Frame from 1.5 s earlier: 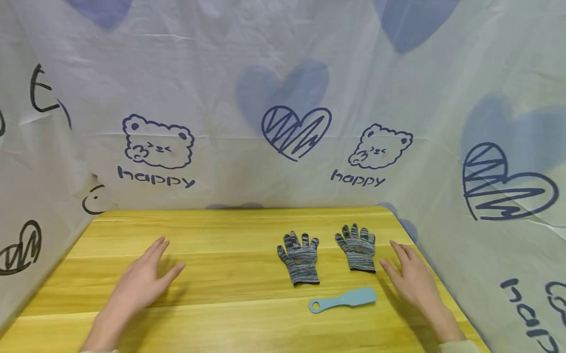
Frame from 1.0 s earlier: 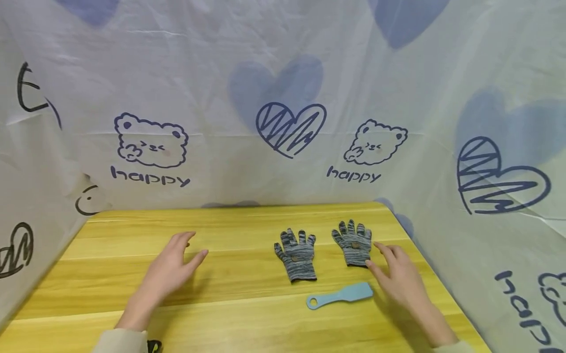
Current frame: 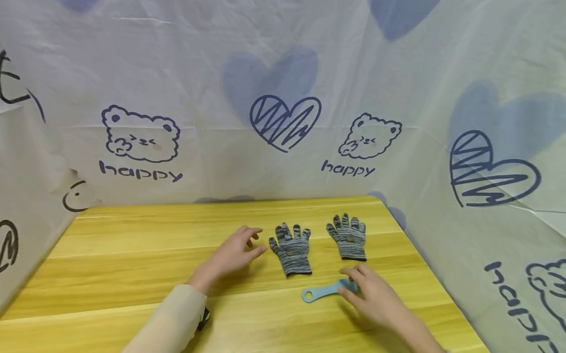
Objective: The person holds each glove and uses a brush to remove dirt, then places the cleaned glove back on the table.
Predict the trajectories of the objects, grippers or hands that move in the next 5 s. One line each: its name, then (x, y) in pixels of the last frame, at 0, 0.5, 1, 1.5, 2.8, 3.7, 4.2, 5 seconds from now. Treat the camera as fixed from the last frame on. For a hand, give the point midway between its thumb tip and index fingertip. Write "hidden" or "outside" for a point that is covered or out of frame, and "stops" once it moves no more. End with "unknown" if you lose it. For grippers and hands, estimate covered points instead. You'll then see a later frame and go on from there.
gray striped knit glove: (292, 251) (292, 251) (294, 251) (291, 251) (278, 247) (271, 244) (263, 230) (240, 223)
light blue brush: (336, 288) (336, 288) (339, 293) (342, 289) (336, 286) (333, 267) (315, 234) (267, 219)
left hand: (264, 235) (280, 244) (285, 250) (282, 248) (266, 236) (261, 234) (252, 220) (230, 213)
right hand: (333, 275) (323, 287) (325, 294) (331, 288) (334, 286) (328, 262) (313, 233) (269, 219)

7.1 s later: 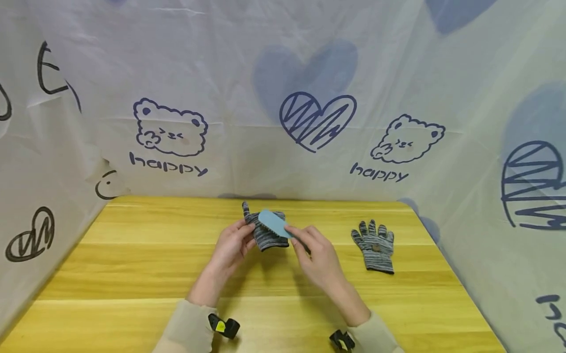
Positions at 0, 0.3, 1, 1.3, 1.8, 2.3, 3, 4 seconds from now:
light blue brush: (286, 232) (285, 235) (294, 227) (290, 228) (283, 238) (288, 235) (296, 229) (300, 224)
right hand: (286, 230) (286, 231) (294, 226) (291, 226) (283, 236) (287, 231) (295, 226) (299, 222)

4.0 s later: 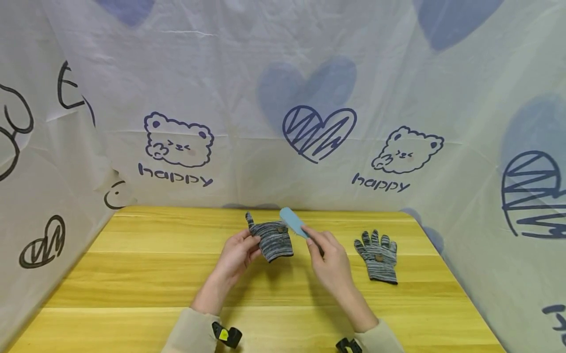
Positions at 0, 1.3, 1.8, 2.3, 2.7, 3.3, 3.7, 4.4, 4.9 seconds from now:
light blue brush: (302, 231) (303, 233) (302, 238) (310, 235) (312, 237) (290, 241) (288, 244) (295, 239) (297, 238)
right hand: (302, 230) (303, 231) (301, 236) (308, 233) (310, 233) (290, 237) (287, 240) (295, 236) (296, 235)

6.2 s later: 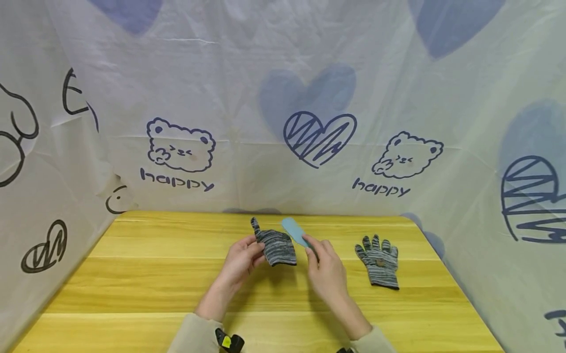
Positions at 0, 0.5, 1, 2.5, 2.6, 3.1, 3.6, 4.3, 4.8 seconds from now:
light blue brush: (304, 241) (304, 233) (292, 239) (301, 243) (302, 242) (304, 237) (307, 236) (305, 239) (304, 241)
left hand: (265, 237) (266, 239) (271, 242) (279, 245) (280, 246) (287, 254) (284, 252) (279, 245) (274, 242)
right hand: (302, 238) (297, 237) (281, 252) (298, 239) stops

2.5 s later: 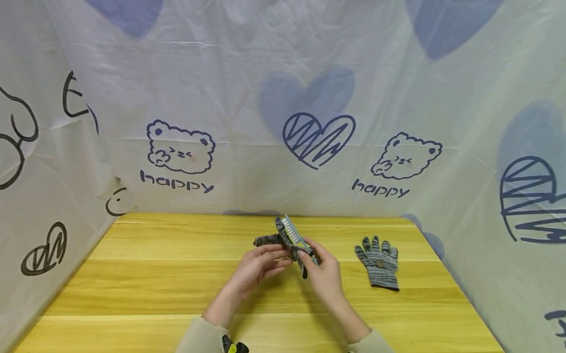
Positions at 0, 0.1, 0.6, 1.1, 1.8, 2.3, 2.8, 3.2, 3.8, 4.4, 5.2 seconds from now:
light blue brush: (301, 244) (301, 243) (304, 238) (306, 237) (305, 240) (304, 242) (310, 236) (293, 246) (289, 251) (302, 245) (289, 251)
left hand: (279, 246) (280, 247) (286, 255) (284, 253) (278, 246) (274, 243) (269, 242) stops
right hand: (298, 240) (299, 239) (300, 238) (303, 237) (300, 239) (300, 239) (307, 233) (292, 243) (288, 247) (300, 243) (288, 248)

